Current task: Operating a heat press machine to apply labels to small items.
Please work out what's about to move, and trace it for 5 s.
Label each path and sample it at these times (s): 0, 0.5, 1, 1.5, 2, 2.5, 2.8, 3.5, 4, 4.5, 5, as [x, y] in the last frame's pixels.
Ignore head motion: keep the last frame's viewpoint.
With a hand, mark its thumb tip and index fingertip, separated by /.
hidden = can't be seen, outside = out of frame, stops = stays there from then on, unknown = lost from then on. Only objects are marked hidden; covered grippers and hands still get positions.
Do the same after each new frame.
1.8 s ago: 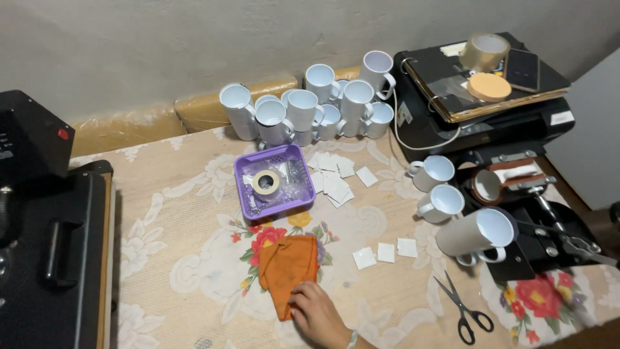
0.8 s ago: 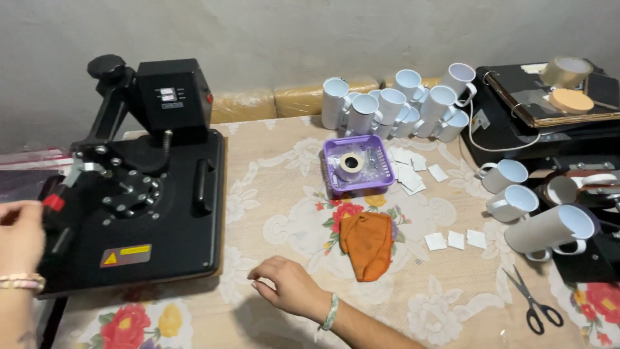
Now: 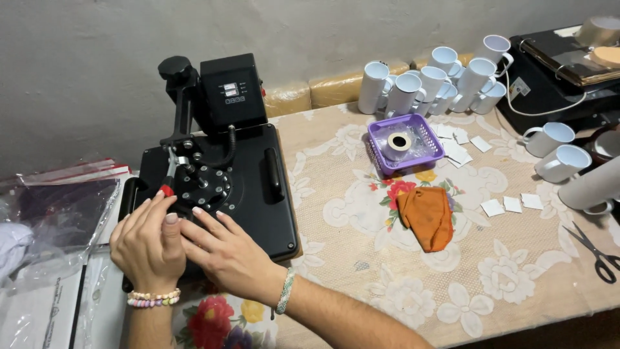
black and red heat press lever handle: [163, 204] [173, 202] [164, 213] [155, 210] [133, 207] [141, 204] [138, 199] [118, 204] [119, 205] [134, 202] [132, 201]
left hand: [169, 214]/[175, 198] [157, 220]/[175, 204] [157, 229]/[172, 212] [163, 243]/[154, 207] [147, 281]/[117, 230] [93, 213]/[87, 198] [153, 192]/[134, 181] [150, 191]/[134, 175] [172, 198]/[141, 171] [154, 188]/[141, 179] [150, 188]/[138, 181]
right hand: [199, 254]/[173, 234] [215, 248]/[176, 232] [220, 265]/[176, 238] [200, 257]/[174, 229] [142, 236]/[138, 209] [121, 228]/[134, 204] [122, 222]/[130, 206] [104, 229]/[119, 209] [104, 230]/[116, 214] [118, 227]/[124, 210] [111, 230]/[123, 211]

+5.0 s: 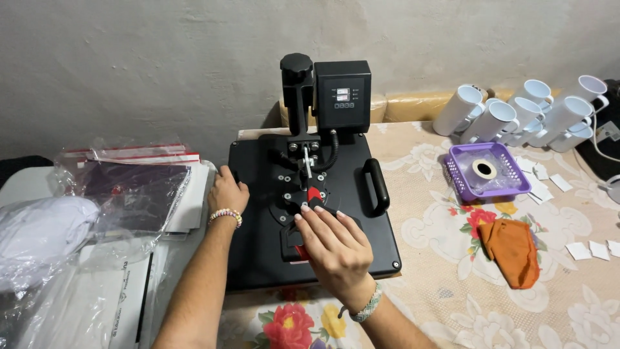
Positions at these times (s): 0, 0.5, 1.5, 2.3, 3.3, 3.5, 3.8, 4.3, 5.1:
right hand: [300, 238]/[297, 217] [301, 236]/[298, 222] [303, 225]/[300, 232] [306, 235]/[297, 225] [297, 239]/[297, 228] [298, 235]/[297, 227] [299, 229]/[299, 230] stops

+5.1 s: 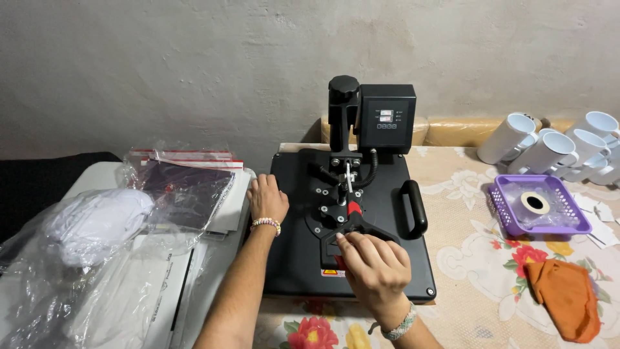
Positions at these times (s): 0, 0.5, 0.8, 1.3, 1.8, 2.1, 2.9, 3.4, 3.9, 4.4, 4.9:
black and red heat press lever handle: [355, 222] [355, 222] [355, 222] [362, 223] [372, 224] [384, 222] [372, 218] [371, 218] [390, 224] [370, 231] [363, 231]
left hand: [280, 193]/[275, 182] [280, 192]/[274, 177] [279, 191]/[275, 183] [280, 192]/[274, 181] [282, 213]/[266, 182] [274, 211]/[267, 191] [332, 247]/[317, 228] [332, 209]/[315, 197] [285, 222]/[270, 213] [285, 244]/[265, 208] [291, 238]/[270, 211]
right hand: [341, 237]/[341, 240] [343, 236]/[341, 241] [342, 235]/[341, 241] [347, 239]/[343, 243] [359, 256]/[353, 249] [375, 268]/[362, 247] [376, 296]/[361, 262] [376, 286]/[360, 259] [379, 285]/[370, 246] [359, 276]/[353, 238] [358, 255]/[353, 228]

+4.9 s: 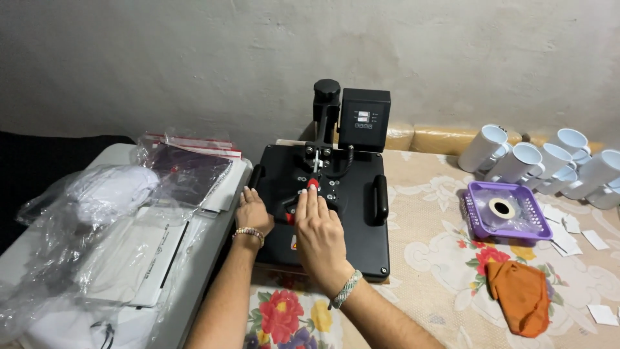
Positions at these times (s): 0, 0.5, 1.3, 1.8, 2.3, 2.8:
black and red heat press lever handle: [312, 197] [309, 197] [305, 187] [308, 184] [313, 183] [308, 130]
left hand: [268, 215]/[252, 190] [263, 188]/[259, 170] [266, 176]/[260, 169] [266, 173]/[261, 170] stops
right hand: [306, 217]/[303, 194] [308, 209]/[303, 195] [302, 202]/[298, 187] [306, 195]/[301, 180] [313, 198]/[307, 175] [322, 124]/[321, 132]

